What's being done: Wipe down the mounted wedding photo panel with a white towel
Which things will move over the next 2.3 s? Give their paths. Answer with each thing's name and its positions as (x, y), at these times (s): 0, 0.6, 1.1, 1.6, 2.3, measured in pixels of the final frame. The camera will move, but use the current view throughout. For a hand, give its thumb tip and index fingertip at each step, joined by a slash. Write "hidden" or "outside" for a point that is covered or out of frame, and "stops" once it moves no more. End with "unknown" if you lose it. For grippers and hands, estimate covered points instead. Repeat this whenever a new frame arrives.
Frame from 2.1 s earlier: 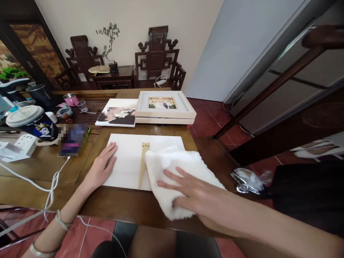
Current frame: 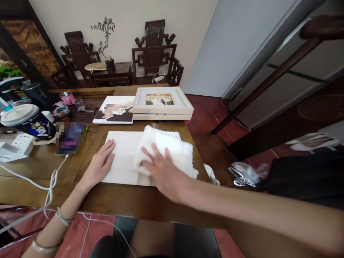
white towel: (166, 153) (156, 139) (141, 169) (139, 167) (125, 150)
left hand: (116, 154)/(117, 143) (115, 155)/(116, 144) (114, 155)/(117, 144) (113, 155)/(117, 144) (99, 149)/(104, 137)
right hand: (164, 182)/(142, 167) (153, 154)/(134, 146) (153, 189)/(131, 195) (128, 194)/(118, 185) (120, 171)/(108, 166)

